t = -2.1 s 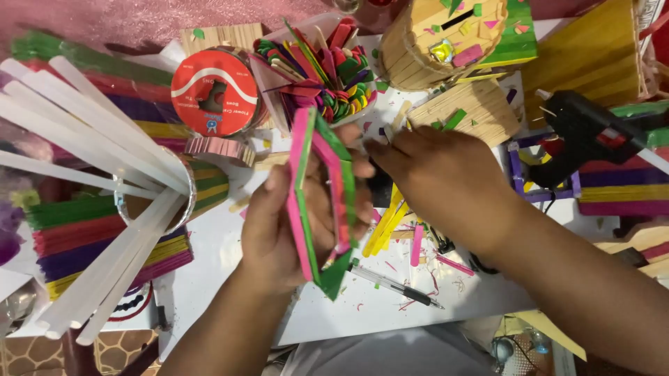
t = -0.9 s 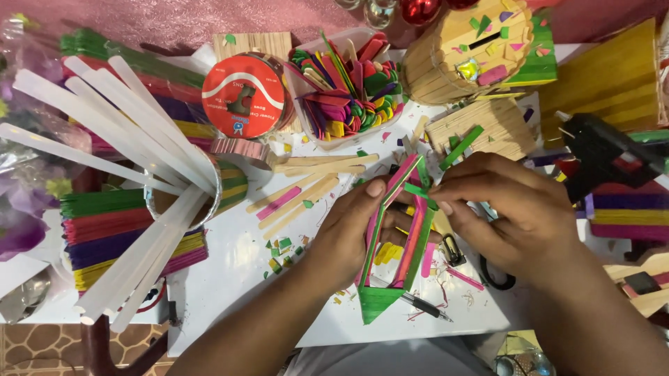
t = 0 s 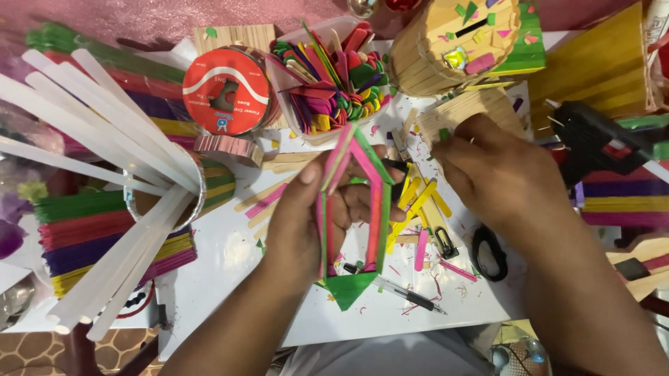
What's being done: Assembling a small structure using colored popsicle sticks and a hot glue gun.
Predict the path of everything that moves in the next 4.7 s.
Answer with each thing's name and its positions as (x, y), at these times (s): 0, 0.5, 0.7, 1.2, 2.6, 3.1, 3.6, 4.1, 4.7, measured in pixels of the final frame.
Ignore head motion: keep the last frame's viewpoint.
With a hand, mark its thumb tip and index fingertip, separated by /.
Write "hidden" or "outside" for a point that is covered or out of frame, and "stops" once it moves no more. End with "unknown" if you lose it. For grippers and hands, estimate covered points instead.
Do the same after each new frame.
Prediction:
pink and green popsicle stick frame: (354, 216) (388, 233) (396, 232) (396, 233) (393, 227) (395, 228) (396, 225) (397, 227) (400, 229)
long green popsicle stick piece: (455, 165) (451, 196) (451, 195) (408, 192) (393, 197) (393, 198) (397, 202) (399, 213) (405, 211)
short green popsicle stick piece: (350, 191) (318, 194) stops
left hand: (317, 169)/(374, 150) (374, 180)/(413, 182) (378, 181)/(420, 175) (374, 180)/(421, 188) (391, 195)/(413, 184) (390, 196)/(411, 183) (393, 199)/(410, 177) (397, 211)/(419, 186) (393, 212)/(416, 180)
right hand: (441, 157)/(438, 151) (455, 194)/(446, 195) (455, 197)/(442, 180) (443, 203)/(425, 189) (435, 208)/(433, 193) (436, 205)/(433, 193) (437, 208)/(435, 191) (430, 216)/(428, 192) (428, 211)/(427, 194)

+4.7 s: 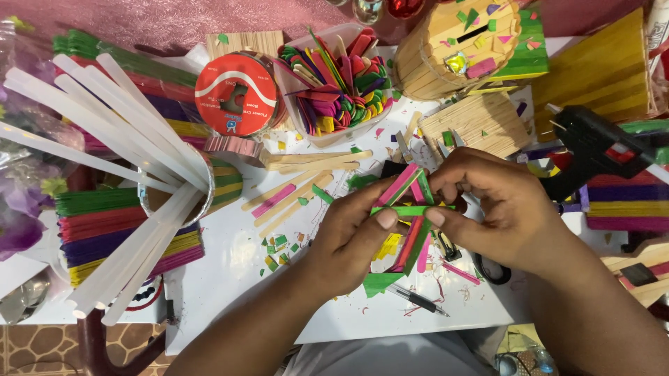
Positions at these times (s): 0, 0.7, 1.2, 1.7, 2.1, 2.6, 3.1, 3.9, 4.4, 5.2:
pink and green popsicle stick frame: (400, 229) (412, 237) (420, 229) (425, 229) (423, 220) (414, 204) (406, 231) (379, 234) (393, 232) (402, 242)
black hot glue gun: (596, 143) (596, 143) (596, 143) (596, 143) (596, 143) (596, 143) (596, 143) (593, 149) (623, 155) (541, 230)
long green popsicle stick piece: (405, 211) (424, 209) (431, 209) (438, 209) (430, 212) (425, 203) (429, 208) (437, 217) (437, 217) hidden
left hand: (393, 212)/(417, 182) (392, 216)/(422, 183) (405, 241)/(423, 188) (417, 258)/(423, 196) (424, 250)/(411, 186) (422, 234)/(397, 173) (378, 217)/(392, 172) (352, 194)/(388, 174) (373, 181)/(404, 172) (382, 186)/(421, 180)
right hand: (428, 212)/(427, 195) (440, 204)/(438, 189) (445, 204)/(471, 183) (446, 208)/(451, 192) (453, 219)/(436, 185) (442, 232)/(425, 184) (481, 192)/(458, 175) (555, 189)/(582, 193) (579, 190)/(588, 190) (519, 270)/(512, 237)

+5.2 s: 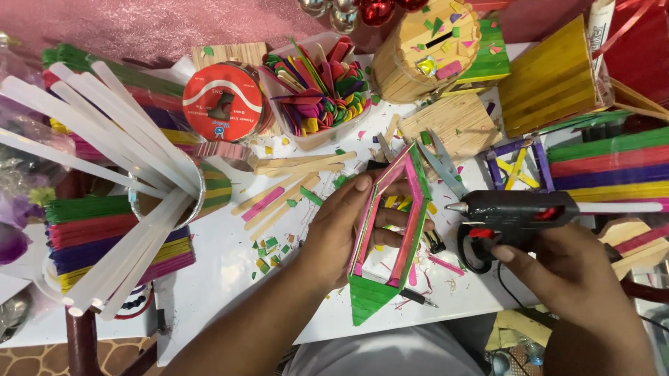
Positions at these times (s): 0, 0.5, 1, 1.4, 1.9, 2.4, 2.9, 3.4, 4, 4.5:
black hot glue gun: (514, 213) (504, 207) (499, 206) (504, 207) (503, 210) (503, 214) (515, 212) (510, 215) (513, 210) (507, 230)
left hand: (368, 179)/(404, 174) (369, 179)/(409, 179) (372, 180)/(412, 183) (371, 182)/(413, 182) (370, 183)/(412, 183) (369, 183)/(410, 185) (370, 185)/(411, 188) (373, 189)/(420, 189) (375, 191)/(411, 187) (372, 195)/(394, 180)
right hand: (500, 254)/(491, 223) (492, 248)/(485, 225) (489, 247)/(481, 226) (492, 245)/(486, 229) (494, 248)/(486, 232) (494, 250)/(490, 236) (503, 247)/(495, 229) (501, 252)/(491, 231) (504, 242)/(503, 229) (499, 252)/(508, 220)

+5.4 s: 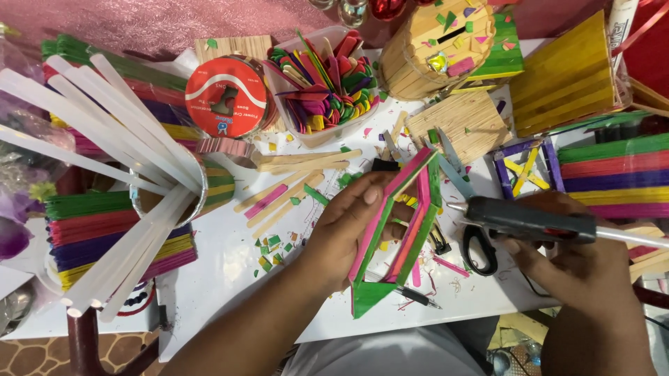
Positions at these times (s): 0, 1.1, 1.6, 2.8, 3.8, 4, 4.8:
pink and green popsicle stick frame: (395, 231) (405, 242) (404, 232) (411, 234) stops
black hot glue gun: (528, 222) (531, 232) (539, 228) (508, 240) (510, 247) stops
left hand: (378, 194)/(403, 181) (384, 196)/(430, 197) (390, 199)/(417, 188) (403, 210)/(427, 188) stops
right hand: (508, 246)/(517, 221) (512, 257)/(513, 225) (527, 270)/(522, 249) (497, 265)/(468, 249) (492, 270)/(482, 263) (492, 269)/(479, 258) (493, 268)/(485, 261)

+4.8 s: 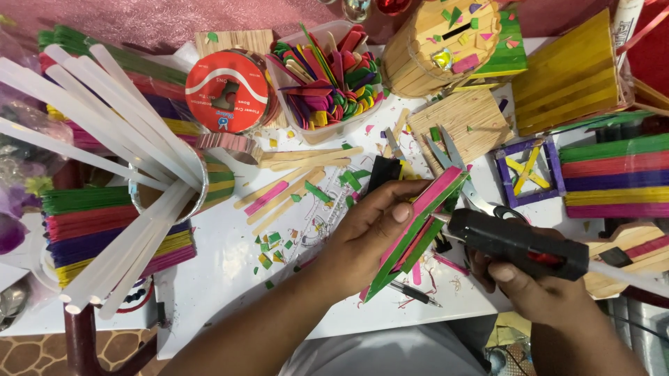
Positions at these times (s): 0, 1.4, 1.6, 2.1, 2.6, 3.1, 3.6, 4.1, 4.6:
pink and green popsicle stick frame: (416, 233) (392, 217) (364, 201) (354, 196) (368, 200) (389, 214) (399, 223) (407, 231) (408, 227)
black hot glue gun: (516, 244) (647, 160) (622, 154) (573, 151) stops
long green popsicle stick piece: hidden hidden (421, 205) (421, 205) (421, 205) (446, 200) (472, 194) (426, 201) (422, 198)
left hand: (406, 209)/(432, 189) (364, 183)/(394, 171) (323, 170)/(360, 154) (307, 168)/(348, 144) (328, 168)/(370, 155) (356, 179)/(388, 176) (375, 185)/(408, 184) (387, 194)/(414, 188) (384, 195)/(411, 182)
right hand: (495, 266)/(486, 259) (623, 194)/(615, 180) (592, 177)/(599, 191) (545, 178)/(570, 196) (462, 221)/(461, 200) (443, 212)/(430, 209) (501, 219)/(503, 203) (470, 216)/(458, 207) (468, 207)/(452, 198)

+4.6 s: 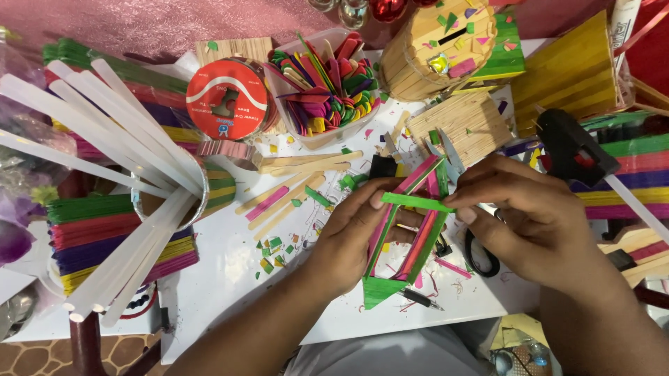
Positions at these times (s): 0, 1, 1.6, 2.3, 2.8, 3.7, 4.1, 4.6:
pink and green popsicle stick frame: (406, 232) (407, 229) (406, 221) (395, 220) (399, 220) (412, 218) (433, 214) (454, 216)
long green popsicle stick piece: (418, 203) (409, 203) (407, 199) (403, 197) (407, 195) (412, 201) (433, 195) (460, 189)
left hand: (381, 199)/(409, 186) (393, 204)/(404, 189) (389, 196)/(404, 181) (369, 181)/(396, 172) (374, 181)/(404, 167) (403, 201)/(411, 181) (356, 174)/(377, 155) (289, 166)/(310, 199)
right hand: (464, 211)/(448, 203) (455, 212)/(452, 205) (447, 206)/(449, 195) (433, 213)/(433, 188) (439, 208)/(438, 188) (443, 205)/(445, 174) (462, 194)/(467, 160) (487, 183)/(488, 150)

